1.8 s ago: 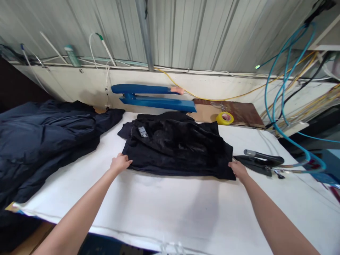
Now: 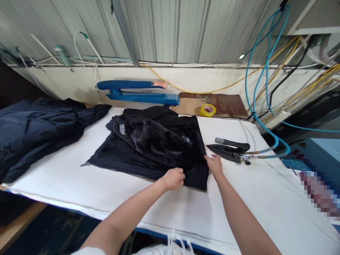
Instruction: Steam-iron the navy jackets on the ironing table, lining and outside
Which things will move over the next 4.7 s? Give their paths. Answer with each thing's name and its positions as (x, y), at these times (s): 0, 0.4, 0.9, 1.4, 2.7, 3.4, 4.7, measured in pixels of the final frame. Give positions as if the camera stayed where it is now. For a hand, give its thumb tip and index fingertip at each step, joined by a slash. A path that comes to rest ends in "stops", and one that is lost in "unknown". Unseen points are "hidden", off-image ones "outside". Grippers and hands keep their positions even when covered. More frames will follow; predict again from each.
black steam iron with blue hoses: (228, 150) (228, 150) (228, 150) (228, 150) (226, 176) (198, 176) (177, 176)
left hand: (182, 182)/(184, 180) (194, 181)/(196, 168) (197, 182)/(203, 172) (184, 179)/(187, 169) (170, 173)/(168, 169) (138, 169)/(132, 162) (140, 167)/(140, 160)
right hand: (204, 156)/(208, 156) (216, 154)/(216, 157) (208, 172)/(209, 169) (198, 178)/(202, 167) (220, 169)/(224, 168) (189, 172)/(194, 166) (166, 169)/(173, 164)

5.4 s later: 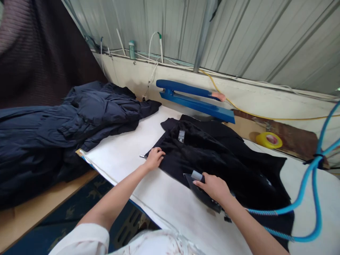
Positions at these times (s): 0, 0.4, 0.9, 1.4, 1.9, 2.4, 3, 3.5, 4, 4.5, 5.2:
navy jacket with black fleece lining: (218, 161) (200, 154) (195, 152) (195, 152) (195, 152) (195, 152) (195, 152) (197, 155) (203, 157) (225, 175) (236, 182)
black steam iron with blue hoses: (203, 191) (175, 175) (163, 164) (153, 156) (171, 178) (159, 166) (167, 166) (193, 189) (210, 192) (270, 242) (231, 220)
left hand: (161, 156)/(164, 153) (156, 147)/(161, 141) (129, 129)/(131, 125) (120, 139)/(123, 136) (140, 149)/(142, 147) (143, 150)/(144, 149) (143, 145)/(146, 144) (152, 150)/(151, 151) (165, 158)/(167, 156) (186, 188)/(190, 185) (175, 180)/(179, 179)
right hand: (195, 180)/(202, 180) (171, 169)/(180, 169) (159, 158)/(169, 159) (148, 147)/(158, 149) (168, 170)/(178, 170) (155, 160)/(166, 160) (160, 159)/(170, 161) (187, 181)/(197, 181) (200, 185)/(208, 183) (257, 231)/(257, 221) (216, 207)/(223, 204)

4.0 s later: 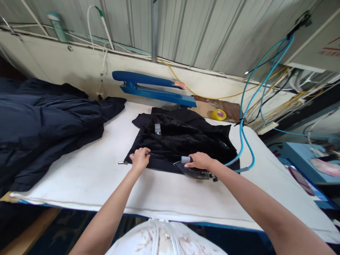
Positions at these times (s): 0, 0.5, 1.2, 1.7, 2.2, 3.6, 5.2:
navy jacket with black fleece lining: (183, 142) (202, 150) (211, 153) (200, 148) (196, 148) (204, 149) (196, 124)
black steam iron with blue hoses: (193, 168) (232, 181) (210, 180) (231, 181) (246, 186) (256, 181) (257, 160)
left hand: (148, 155)/(149, 152) (174, 173)/(176, 170) (163, 171)/(166, 168) (172, 167)/(177, 165) (200, 161)/(201, 162) (207, 155)/(206, 158) (169, 118)/(176, 108)
right hand: (185, 166)/(190, 161) (225, 179)/(224, 173) (200, 177)/(203, 172) (222, 176)/(224, 172) (237, 177)/(240, 176) (246, 167)/(250, 171) (218, 116)/(216, 112)

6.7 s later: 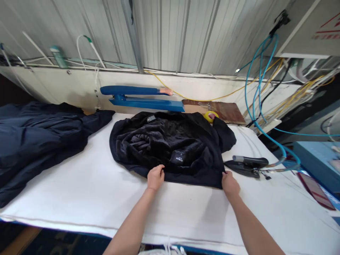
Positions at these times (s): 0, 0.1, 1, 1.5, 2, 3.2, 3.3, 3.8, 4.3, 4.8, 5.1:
navy jacket with black fleece lining: (171, 147) (170, 147) (174, 150) (175, 151) (174, 150) (178, 152) (178, 152) (179, 150) (183, 149) stops
black steam iron with blue hoses: (245, 166) (245, 166) (245, 166) (245, 166) (245, 166) (244, 168) (247, 174) (231, 188) (218, 184) (207, 187) (200, 187)
left hand: (160, 170)/(162, 166) (153, 172)/(156, 167) (162, 175)/(163, 171) (201, 184)/(204, 185) (207, 188)/(207, 176) (209, 188)/(207, 175) (209, 188)/(207, 175) (195, 178)/(197, 168) (168, 179)/(168, 177) (165, 180)/(155, 171) (158, 177)/(148, 169)
right hand: (224, 172)/(225, 172) (224, 173)/(226, 174) (219, 174)/(219, 175) (223, 183)/(222, 183) (215, 185)/(212, 177) (240, 165)/(241, 158) (241, 168)/(241, 162) (230, 181)/(234, 180) (207, 176)/(214, 176) (200, 182)/(201, 175) (193, 182)/(196, 176)

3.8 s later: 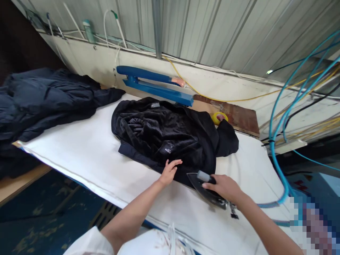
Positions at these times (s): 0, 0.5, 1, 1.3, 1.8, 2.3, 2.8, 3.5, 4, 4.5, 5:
navy jacket with black fleece lining: (170, 140) (174, 139) (173, 139) (175, 139) (174, 139) (169, 135) (160, 132) (154, 130) (150, 126) stops
black steam iron with blue hoses: (208, 189) (197, 181) (184, 180) (178, 178) (172, 174) (161, 166) (153, 164) (137, 155) (132, 152) (122, 143) (124, 150)
left hand: (177, 169)/(183, 161) (151, 163)/(152, 161) (149, 162)/(143, 152) (144, 158)/(137, 149) (149, 159)/(135, 144) (131, 153)/(128, 146) (122, 140)/(129, 137) (123, 137)/(130, 133) (119, 134)/(122, 131) (92, 116)/(95, 113) (90, 125)/(92, 122)
right hand: (209, 181)/(216, 183) (188, 171)/(197, 174) (179, 173)/(184, 169) (172, 171)/(179, 168) (165, 168)/(172, 164) (155, 160)/(162, 157) (147, 155)/(156, 153) (132, 147)/(142, 146) (127, 146)/(137, 145) (116, 136)/(127, 137) (117, 144)/(129, 145)

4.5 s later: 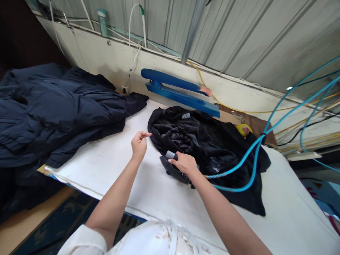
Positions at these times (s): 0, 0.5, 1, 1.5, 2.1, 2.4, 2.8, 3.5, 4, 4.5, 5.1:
black steam iron with blue hoses: (176, 168) (182, 178) (189, 183) (229, 200) (211, 192) (201, 187) (196, 184) (205, 191) (203, 190) (212, 196) (254, 214)
left hand: (144, 139)/(149, 136) (144, 149)/(147, 147) (145, 155)/(148, 152) (158, 161)/(161, 159) (169, 158)/(168, 160) (169, 157)/(167, 159) (166, 154)/(165, 156) (167, 156)/(165, 159) (169, 160)/(167, 163) (167, 160)/(165, 163) (170, 162)/(163, 161)
right hand: (169, 160)/(176, 159) (175, 171)/(181, 169) (184, 177)/(190, 174) (222, 187)/(226, 184) (204, 182)/(210, 182) (196, 179)/(202, 178) (190, 174)/(195, 173) (198, 179)/(204, 179) (198, 182)/(203, 179) (205, 187)/(210, 184) (245, 202)/(247, 197)

